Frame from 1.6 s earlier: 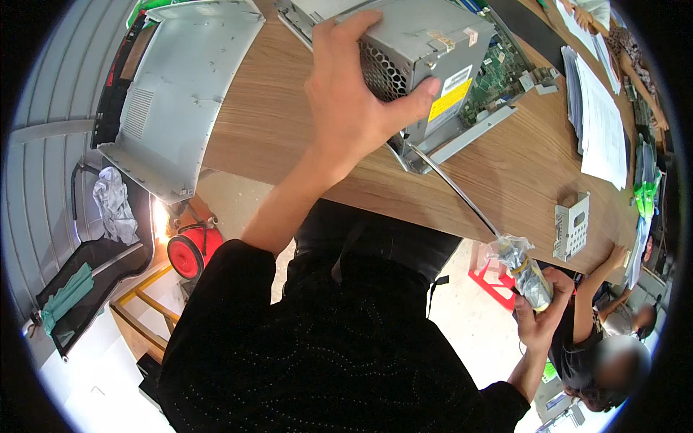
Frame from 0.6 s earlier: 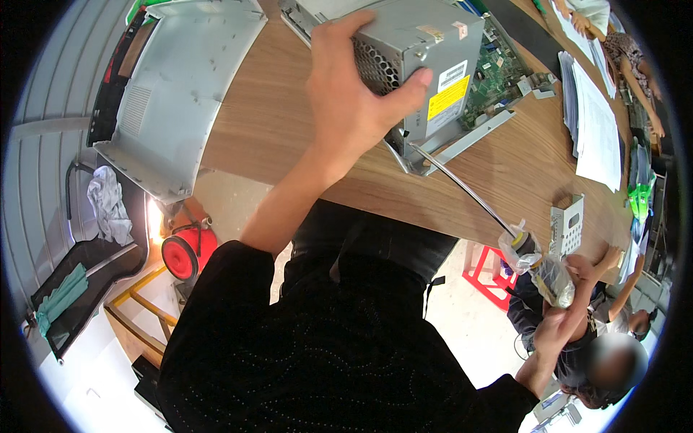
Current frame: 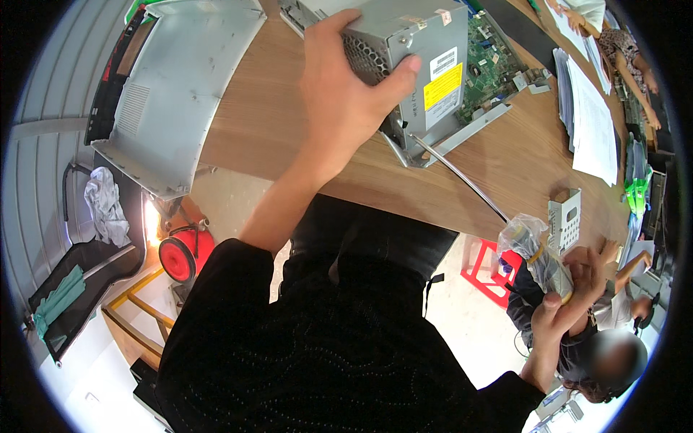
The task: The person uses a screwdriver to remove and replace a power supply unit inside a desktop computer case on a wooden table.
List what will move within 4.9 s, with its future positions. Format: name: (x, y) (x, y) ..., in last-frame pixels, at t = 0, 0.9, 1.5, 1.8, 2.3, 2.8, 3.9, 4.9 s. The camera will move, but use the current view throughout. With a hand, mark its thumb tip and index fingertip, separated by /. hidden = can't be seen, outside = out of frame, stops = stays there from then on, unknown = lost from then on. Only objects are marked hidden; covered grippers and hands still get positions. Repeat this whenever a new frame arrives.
long screwdriver with plastic-wrapped yellow handle: (512, 225) (534, 230) (556, 167) (559, 169) (573, 174) (559, 171) (579, 176) (569, 179)
left hand: (409, 68)/(351, 21) (410, 71)/(349, 20) (410, 73)/(368, 20) (421, 79)/(375, 20) (415, 78)/(374, 22) (421, 80)/(376, 19) (426, 84)/(384, 23) (424, 90)/(388, 24)
right hand: (551, 304)/(592, 248) (584, 273)/(574, 248) (584, 235)/(597, 199) (585, 235)/(598, 198) (597, 244)/(609, 206) (591, 238)/(601, 200) (637, 278)/(642, 224) (627, 287)/(636, 231)

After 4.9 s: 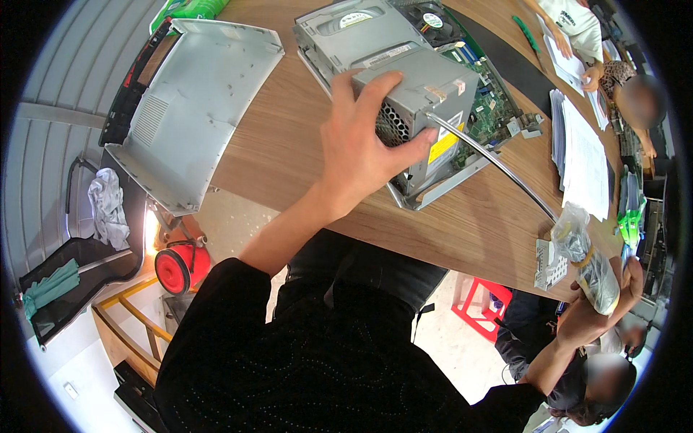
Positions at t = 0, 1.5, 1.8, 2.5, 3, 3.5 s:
long screwdriver with plastic-wrapped yellow handle: (554, 219) (556, 231) (545, 235) (542, 244) (552, 230) (554, 234)
left hand: (424, 137)/(397, 75) (436, 149)/(352, 60) (440, 150)/(353, 63) (433, 150)/(373, 66) (436, 147)/(384, 74) (437, 148)/(388, 74)
right hand: (607, 317)/(621, 263) (592, 322)/(612, 274) (579, 323)/(585, 274) (568, 310)/(584, 289) (606, 290)/(597, 262) (616, 305)/(608, 265)

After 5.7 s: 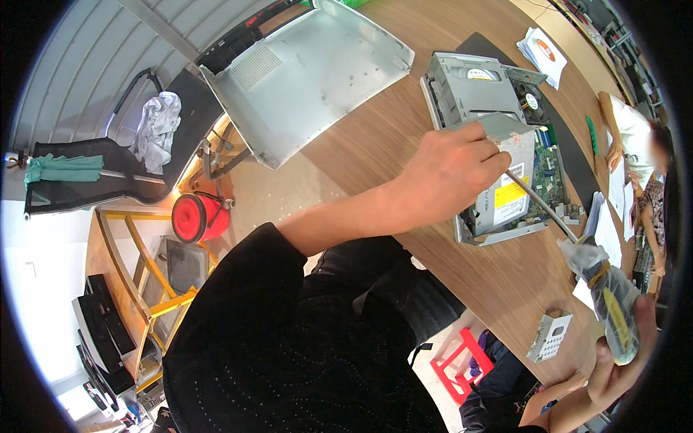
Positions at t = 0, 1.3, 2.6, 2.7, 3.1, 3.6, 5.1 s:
long screwdriver with plastic-wrapped yellow handle: hidden (577, 280) (537, 300) (536, 300) (533, 297) (529, 298) (519, 303)
left hand: (481, 169)/(497, 163) (490, 170)/(498, 159) (481, 154)/(489, 150) (481, 155)/(490, 150) (488, 156)/(496, 150) (482, 154)/(490, 142) (462, 231)/(467, 225)

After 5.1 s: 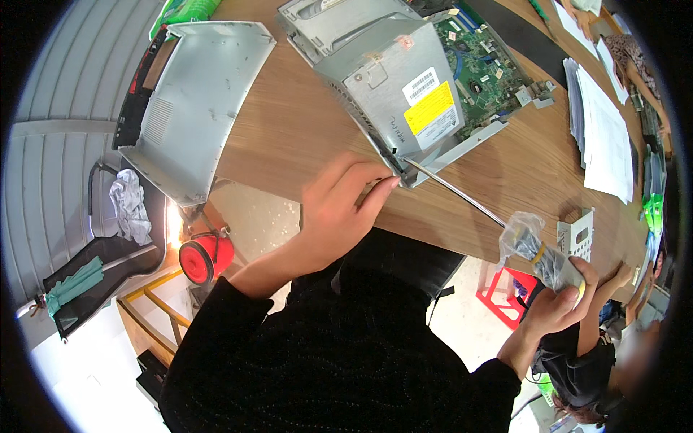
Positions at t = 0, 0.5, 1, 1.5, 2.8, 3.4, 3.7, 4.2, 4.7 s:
gray metal power supply unit: (396, 89) (396, 89) (396, 89) (433, 76) (473, 103) (469, 105) (470, 103) (472, 104) (477, 113)
long screwdriver with plastic-wrapped yellow handle: (511, 229) (511, 233) (503, 226) (504, 227) (498, 236) (511, 256) (525, 255) (551, 118) (553, 108)
left hand: (387, 179)/(385, 171) (398, 168)/(387, 159) (391, 163)/(369, 141) (431, 140)/(370, 62) (456, 159)/(423, 48) (455, 160)/(403, 51) (461, 168)/(414, 66) (473, 197)/(405, 85) (457, 167)/(440, 109)
right hand: (578, 294)/(575, 258) (576, 288)/(565, 262) (566, 279)/(554, 253) (552, 254)/(534, 244) (544, 255)/(528, 245) (567, 259)/(548, 247) (592, 246)/(567, 240) (533, 141)/(551, 81) (525, 144)/(536, 106)

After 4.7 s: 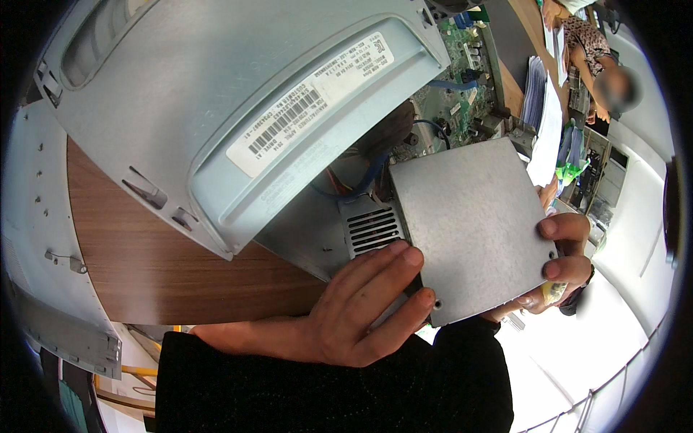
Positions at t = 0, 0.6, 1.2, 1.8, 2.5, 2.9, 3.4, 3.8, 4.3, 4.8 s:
gray metal power supply unit: (460, 229) (460, 215) (419, 242) (504, 135) (275, 385) (262, 324) (284, 336) (271, 349) (269, 348) (278, 344)
long screwdriver with plastic-wrapped yellow handle: (550, 290) (489, 286) (496, 300) (495, 284) (375, 381) (434, 364) (30, 142) hidden hidden hidden
left hand: (429, 317)/(435, 290) (415, 290)/(420, 249) (397, 292)/(299, 280) unknown
right hand: (504, 292)/(537, 276) (527, 266)/(519, 180) (525, 293)/(518, 216) (554, 281)/(545, 184) (347, 387)/(370, 382) (394, 372)/(397, 344) (27, 162)/(30, 137) (29, 182)/(36, 180) (28, 169)/(31, 167) (29, 177)/(33, 180)

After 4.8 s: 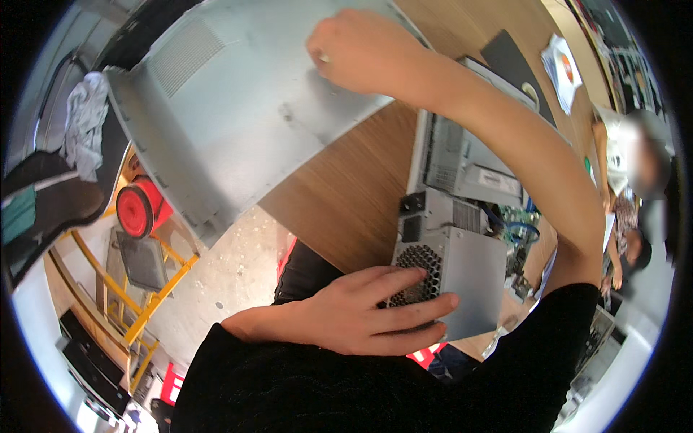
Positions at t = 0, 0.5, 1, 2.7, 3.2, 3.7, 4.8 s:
long screwdriver with plastic-wrapped yellow handle: (561, 155) (580, 193) (581, 174) hidden hidden hidden hidden
small silver screw: (324, 57) hidden hidden (460, 238) hidden hidden hidden
right hand: (342, 61)/(336, 64) (481, 239)/(486, 228) (491, 246)/(490, 235) (468, 243)/(473, 229) (466, 244)/(474, 231) (463, 239)/(479, 226) (302, 112)/(297, 111)

